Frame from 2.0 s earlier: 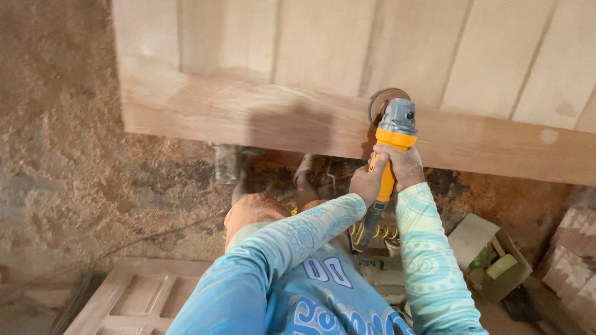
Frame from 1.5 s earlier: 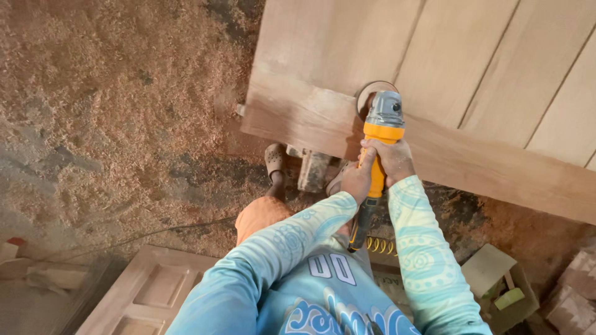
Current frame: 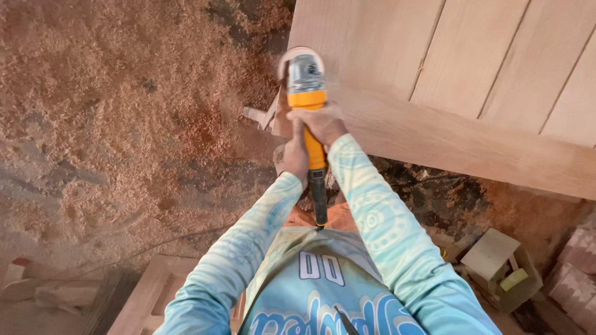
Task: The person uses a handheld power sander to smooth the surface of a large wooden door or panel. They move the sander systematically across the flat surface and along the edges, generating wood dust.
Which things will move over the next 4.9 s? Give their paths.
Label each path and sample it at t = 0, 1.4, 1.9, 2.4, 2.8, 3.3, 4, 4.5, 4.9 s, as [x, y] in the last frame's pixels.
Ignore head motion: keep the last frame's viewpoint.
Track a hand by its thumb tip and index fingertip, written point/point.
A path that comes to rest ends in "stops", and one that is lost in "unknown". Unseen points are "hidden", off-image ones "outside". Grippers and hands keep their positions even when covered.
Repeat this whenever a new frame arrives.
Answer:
yellow and grey disc sander: [308, 110] [309, 128] [281, 113] [446, 150] [381, 130] [309, 139] [448, 158] [405, 138] [330, 123]
left hand: [296, 125]/[317, 142] [298, 143]/[322, 143] [272, 128]/[298, 132] [438, 157]/[418, 173] [370, 139]/[367, 157] [298, 155]/[321, 145] [439, 166]/[428, 183] [395, 147]/[397, 163] [318, 132]/[334, 151]
right hand: [293, 116]/[295, 109] [295, 136]/[298, 128] [269, 120]/[271, 114] [433, 147]/[433, 141] [366, 129]/[366, 126] [298, 149]/[303, 141] [438, 157]/[436, 152] [392, 138]/[392, 133] [311, 125]/[314, 120]

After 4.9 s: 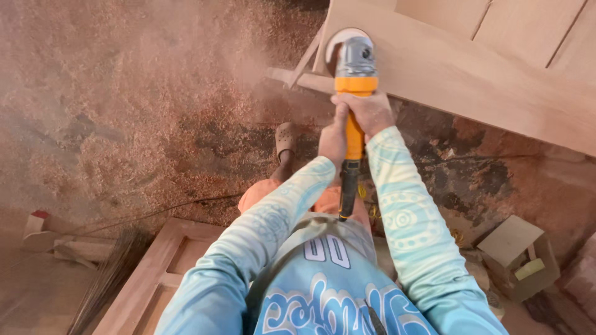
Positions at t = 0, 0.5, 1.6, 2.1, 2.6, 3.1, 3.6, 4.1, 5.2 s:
yellow and grey disc sander: [356, 97] [346, 110] [455, 132] [343, 111] [513, 148] [501, 138] [442, 115] [355, 104] [509, 157]
left hand: [341, 107]/[354, 129] [330, 122]/[350, 139] [440, 140]/[430, 160] [330, 127]/[344, 119] [497, 156]/[486, 172] [485, 144]/[472, 159] [422, 125]/[424, 143] [337, 119]/[353, 124] [496, 165]/[471, 179]
right hand: [337, 97]/[340, 91] [329, 112]/[333, 106] [445, 130]/[444, 124] [334, 120]/[340, 111] [507, 146]/[508, 135] [491, 132]/[495, 125] [427, 114]/[431, 109] [344, 108]/[347, 102] [496, 152]/[495, 144]

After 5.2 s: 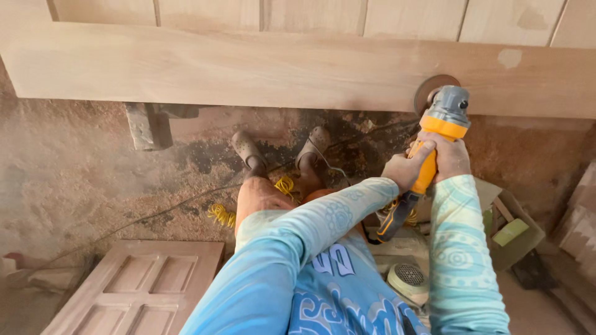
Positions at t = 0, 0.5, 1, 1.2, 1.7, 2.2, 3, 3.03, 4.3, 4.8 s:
yellow and grey disc sander: [440, 137] [392, 129] [335, 128] [284, 124] [444, 141] [437, 109] [329, 89] [325, 89] [409, 123] [274, 92]
left hand: [429, 146]/[416, 162] [380, 138]/[382, 155] [323, 139]/[334, 141] [272, 141]/[299, 140] [435, 154]/[426, 165] [427, 114]/[413, 135] [315, 101]/[337, 119] [312, 101]/[333, 119] [398, 131]/[396, 149] [262, 106]/[291, 116]
right hand: [425, 134]/[424, 127] [375, 129]/[377, 121] [314, 131]/[318, 122] [269, 133]/[276, 124] [436, 142]/[433, 134] [420, 106]/[420, 100] [309, 93]/[313, 87] [305, 92]/[309, 86] [392, 123]/[394, 118] [255, 98]/[259, 92]

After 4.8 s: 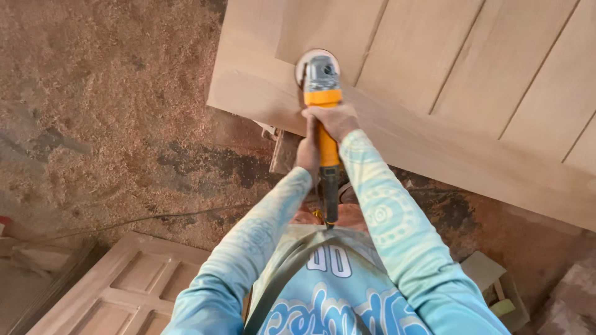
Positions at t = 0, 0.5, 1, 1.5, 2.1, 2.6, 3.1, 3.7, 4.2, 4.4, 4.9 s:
yellow and grey disc sander: [324, 109] [340, 127] [316, 123] [426, 159] [513, 175] [434, 150] [349, 130] [459, 175] [530, 186] [500, 172] [418, 137]
left hand: [310, 119]/[332, 134] [327, 133]/[344, 145] [302, 137]/[320, 137] [412, 165]/[416, 181] [501, 180]/[473, 197] [417, 157]/[415, 174] [335, 143]/[350, 152] [446, 180]/[445, 191] [517, 190]/[491, 207] [483, 179]/[472, 196] [404, 147]/[419, 166]
right hand: [308, 111]/[311, 106] [324, 128]/[327, 122] [299, 130]/[309, 127] [418, 159]/[418, 156] [502, 170]/[503, 164] [418, 149]/[420, 148] [336, 135]/[338, 131] [451, 175]/[450, 169] [517, 182]/[516, 177] [487, 171]/[488, 166] [405, 142]/[405, 140]

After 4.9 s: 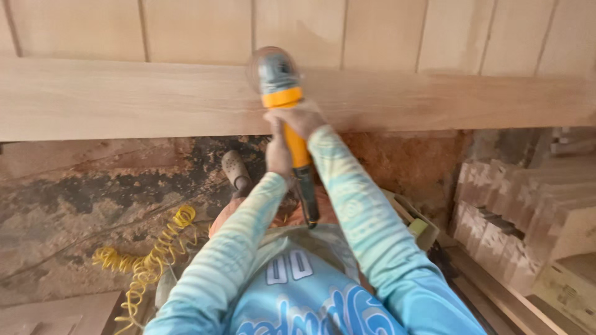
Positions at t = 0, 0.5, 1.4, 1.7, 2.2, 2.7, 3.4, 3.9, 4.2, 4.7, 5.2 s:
yellow and grey disc sander: [285, 108] [356, 128] [440, 125] [362, 120] [269, 118] [400, 131] [503, 130] [431, 128] [382, 129] [321, 132] [485, 127]
left hand: [273, 120]/[300, 137] [346, 139]/[362, 146] [432, 132]/[417, 154] [353, 130]/[358, 150] [259, 132]/[280, 135] [389, 141]/[400, 146] [501, 136]/[476, 155] [422, 138]/[418, 156] [372, 138]/[381, 155] [314, 150]/[332, 141] [478, 135]/[463, 155]
right hand: [273, 116]/[274, 113] [346, 135]/[348, 128] [429, 125]/[428, 120] [350, 123]/[351, 118] [256, 129]/[258, 122] [392, 137]/[390, 131] [495, 129]/[493, 125] [418, 131]/[420, 124] [368, 134]/[370, 129] [313, 146]/[316, 136] [478, 128]/[474, 121]

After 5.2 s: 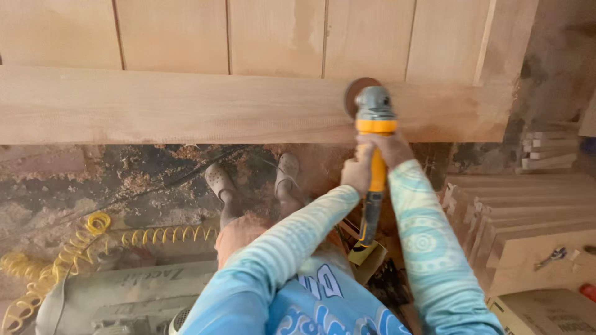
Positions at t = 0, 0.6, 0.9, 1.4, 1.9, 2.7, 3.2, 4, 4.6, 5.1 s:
yellow and grey disc sander: [376, 137] [385, 150] [347, 147] [247, 141] [272, 145] [340, 143] [264, 139] [153, 141] [239, 140] [171, 136]
left hand: [370, 145]/[367, 165] [380, 158]/[372, 175] [340, 157]/[340, 175] [238, 153]/[267, 168] [260, 156]/[290, 163] [333, 151]/[335, 169] [257, 149]/[276, 164] [134, 158]/[185, 161] [232, 150]/[254, 166] [166, 146]/[200, 162]
right hand: [363, 137]/[363, 130] [372, 152]/[372, 143] [330, 150]/[332, 141] [226, 148]/[229, 141] [254, 156]/[258, 146] [323, 146]/[324, 136] [240, 143]/[243, 137] [133, 153]/[142, 141] [212, 142]/[217, 136] [135, 141]/[140, 134]

